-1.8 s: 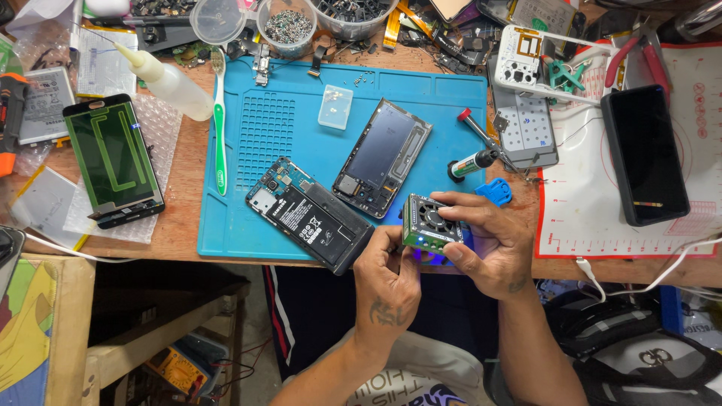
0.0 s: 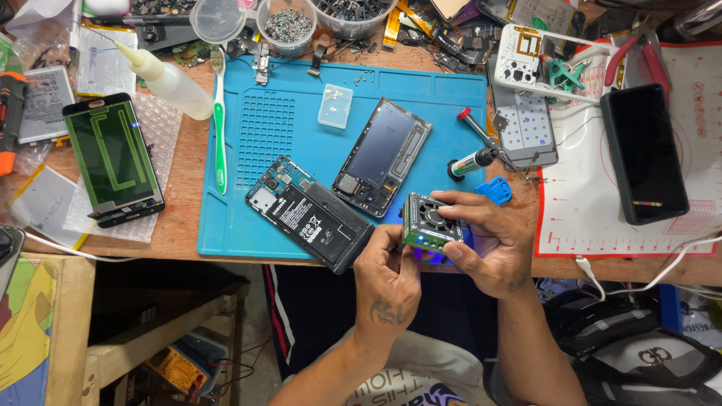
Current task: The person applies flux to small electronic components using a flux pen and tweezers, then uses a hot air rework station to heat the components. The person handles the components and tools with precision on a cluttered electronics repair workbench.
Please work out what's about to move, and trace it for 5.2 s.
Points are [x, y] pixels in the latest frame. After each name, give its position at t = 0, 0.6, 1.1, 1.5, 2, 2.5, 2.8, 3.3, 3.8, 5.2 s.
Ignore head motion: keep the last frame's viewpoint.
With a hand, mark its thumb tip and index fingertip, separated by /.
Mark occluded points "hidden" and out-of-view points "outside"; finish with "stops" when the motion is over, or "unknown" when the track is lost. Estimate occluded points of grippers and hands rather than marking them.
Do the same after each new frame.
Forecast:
right hand: [447, 246]/[446, 211] [447, 246]/[446, 211] [446, 245]/[447, 209] [445, 245]/[446, 210] [447, 245]/[446, 210] [446, 244]/[446, 210] [447, 245]/[446, 210] [446, 245]/[445, 210] [445, 245]/[446, 210] [466, 233]/[459, 200]

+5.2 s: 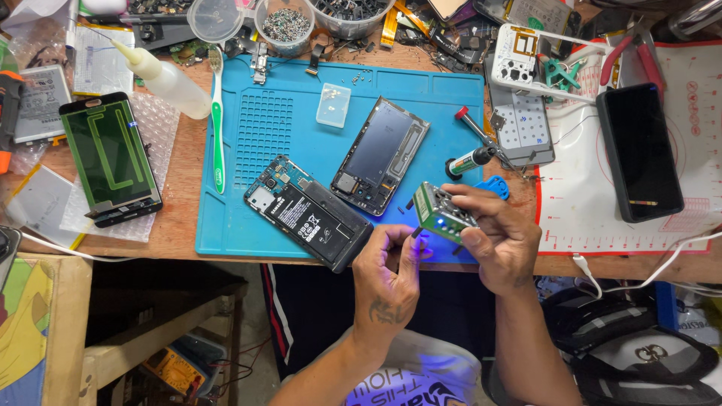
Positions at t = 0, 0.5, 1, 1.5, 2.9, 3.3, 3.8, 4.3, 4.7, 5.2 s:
green UV curing lamp with fan: [443, 214] [439, 221] [433, 224] stops
right hand: [467, 233]/[459, 200] [464, 241]/[454, 206] [456, 238]/[446, 210] [457, 237]/[446, 209] [447, 248]/[446, 210] [440, 254]/[446, 210] stops

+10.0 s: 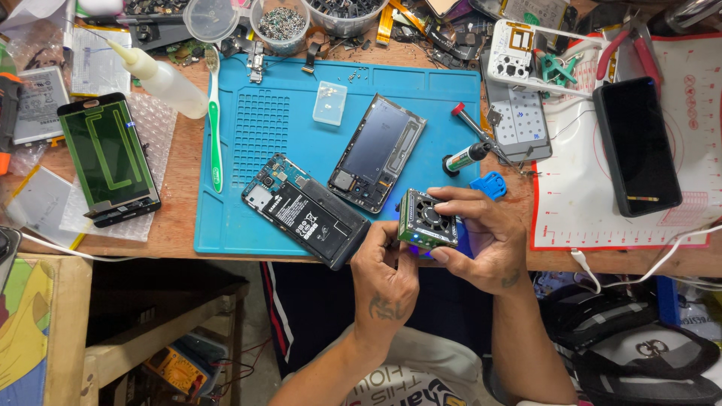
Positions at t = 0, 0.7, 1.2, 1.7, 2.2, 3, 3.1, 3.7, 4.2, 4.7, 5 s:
green UV curing lamp with fan: [429, 220] [429, 220] [430, 220] [433, 221] [489, 210] [466, 49] [460, 54] [462, 62] stops
right hand: [435, 251]/[442, 206] [436, 251]/[443, 206] [436, 249]/[443, 206] [442, 247]/[446, 206] [524, 252]/[515, 197] [469, 86]/[487, 39] [463, 88]/[481, 43] [499, 202]/[501, 204] [426, 238]/[426, 233] [427, 233]/[424, 234] [429, 233]/[424, 237]

